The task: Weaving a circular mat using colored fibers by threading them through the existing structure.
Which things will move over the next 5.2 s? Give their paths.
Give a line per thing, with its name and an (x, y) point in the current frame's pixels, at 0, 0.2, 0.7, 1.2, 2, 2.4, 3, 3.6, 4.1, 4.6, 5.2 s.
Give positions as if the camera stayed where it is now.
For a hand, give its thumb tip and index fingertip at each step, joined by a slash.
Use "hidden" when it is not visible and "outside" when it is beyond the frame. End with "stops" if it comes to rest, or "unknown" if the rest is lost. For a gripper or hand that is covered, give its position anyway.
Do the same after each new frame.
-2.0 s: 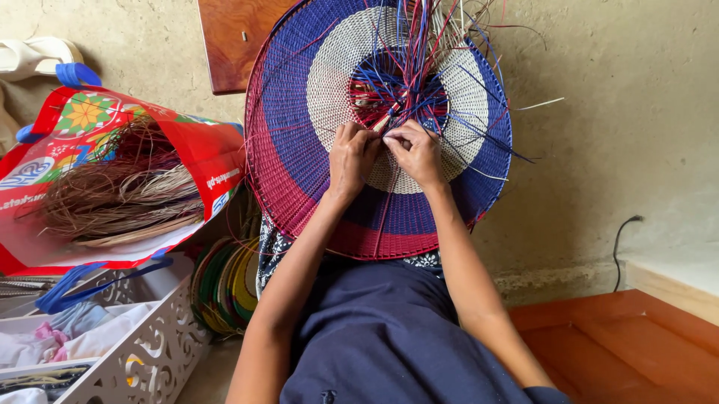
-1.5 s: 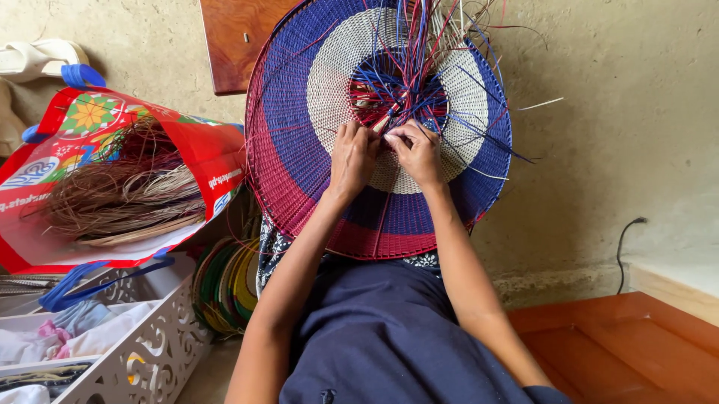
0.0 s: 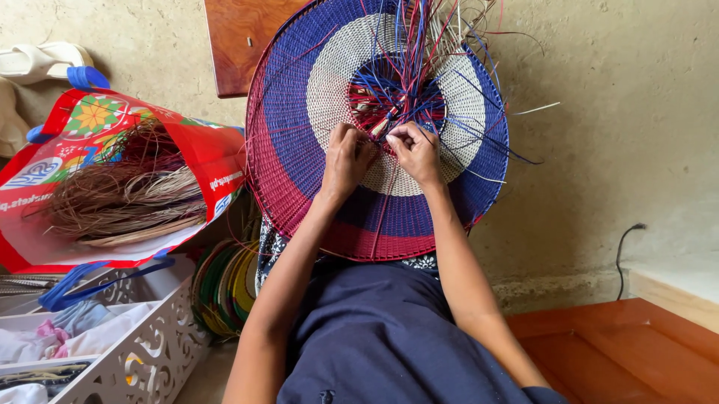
round woven mat in red, blue and cream: (377, 120) (377, 120) (374, 119) (372, 119) (373, 121) (373, 121) (371, 121) (370, 122) stops
left hand: (371, 147)/(366, 140) (375, 149)/(369, 143) (374, 147)/(371, 144) (372, 147)/(369, 142) (375, 150)/(367, 146) (376, 150)/(370, 146) (378, 151)/(371, 147) (379, 158)/(374, 155) (372, 160)/(375, 152) (376, 137)/(375, 111) (365, 161)/(363, 155)

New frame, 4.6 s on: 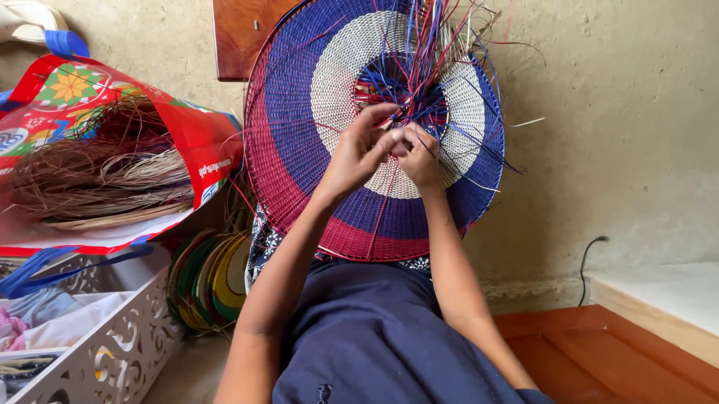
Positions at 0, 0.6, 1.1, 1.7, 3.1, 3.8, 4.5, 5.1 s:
left hand: (397, 134)/(396, 107) (372, 158)/(370, 151) (388, 138)/(382, 135) (379, 143)/(376, 141) (376, 156)/(378, 149) (378, 150)/(375, 148) stops
right hand: (389, 137)/(388, 134) (391, 141)/(392, 138) (403, 149)/(396, 146) (396, 149)/(393, 145) (388, 143)/(388, 143) stops

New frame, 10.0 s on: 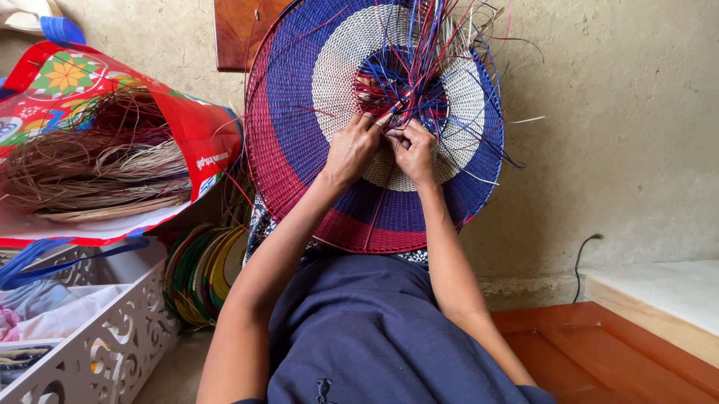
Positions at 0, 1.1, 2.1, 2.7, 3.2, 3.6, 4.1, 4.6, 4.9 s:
left hand: (374, 132)/(374, 134) (375, 144)/(370, 136) (385, 149)/(382, 137) (353, 163)/(351, 163) (258, 186)/(254, 183) (357, 168)/(352, 158) (371, 167)/(371, 155) (389, 153)/(393, 147) (394, 136)/(398, 134)
right hand: (387, 135)/(385, 135) (387, 138)/(387, 138) (396, 138)/(394, 130) (394, 137)/(390, 132) (400, 134)/(396, 127) (394, 133)/(387, 125) (395, 126)/(395, 126) (416, 120)/(417, 121) (405, 132)/(405, 132)

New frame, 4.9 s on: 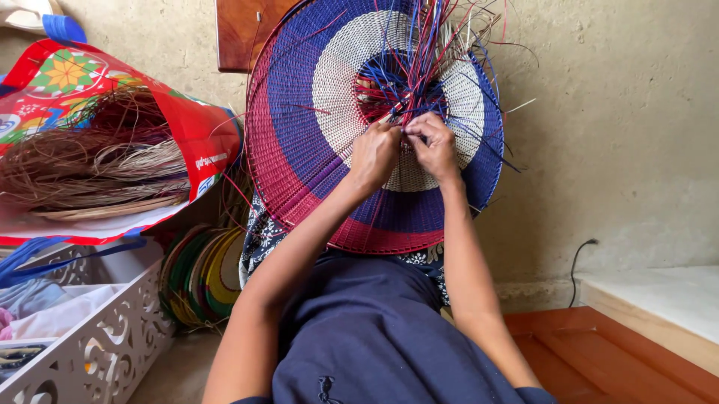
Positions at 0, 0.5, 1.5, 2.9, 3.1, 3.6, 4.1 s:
left hand: (395, 138)/(398, 136) (351, 155)/(349, 154) (372, 150)/(376, 146) (274, 163)/(265, 167) (348, 132)/(343, 133) (390, 116)/(382, 114) (390, 127)/(384, 121)
right hand: (405, 135)/(406, 135) (395, 135)/(399, 136) (398, 136)/(400, 136) (416, 140)/(411, 137) (459, 156)/(448, 162) (401, 130)/(400, 126) (396, 130)/(397, 126)

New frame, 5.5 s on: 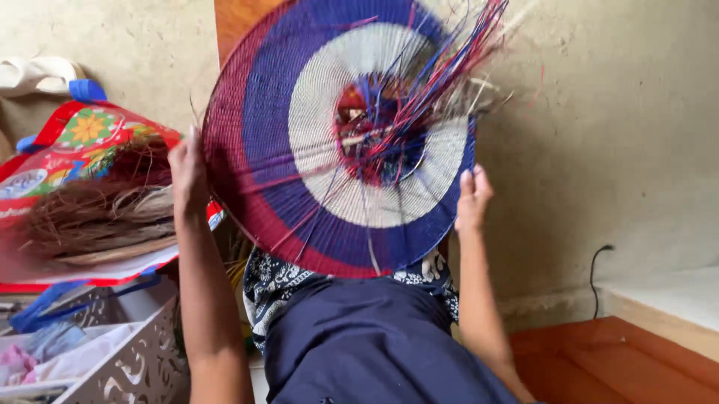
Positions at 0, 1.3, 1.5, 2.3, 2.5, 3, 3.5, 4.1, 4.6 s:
round woven mat in red, blue and cream: (343, 132) (339, 137) (337, 139) (337, 136) (337, 137) (335, 134) (310, 49) (348, 182) (344, 150)
left hand: (196, 134)/(209, 133) (201, 162)/(207, 148) (200, 155)/(205, 141) (199, 156)/(202, 142) (200, 154)/(204, 142) (196, 156)/(198, 143) (70, 170)/(90, 135) (219, 197)/(205, 175) (222, 170)/(207, 149)
right hand: (466, 173)/(464, 163) (440, 55)/(431, 44) (441, 62)/(434, 48) (443, 59)/(439, 44) (444, 61)/(436, 46) (447, 55)/(438, 36) outside (468, 205)/(487, 176) (503, 183)/(501, 172)

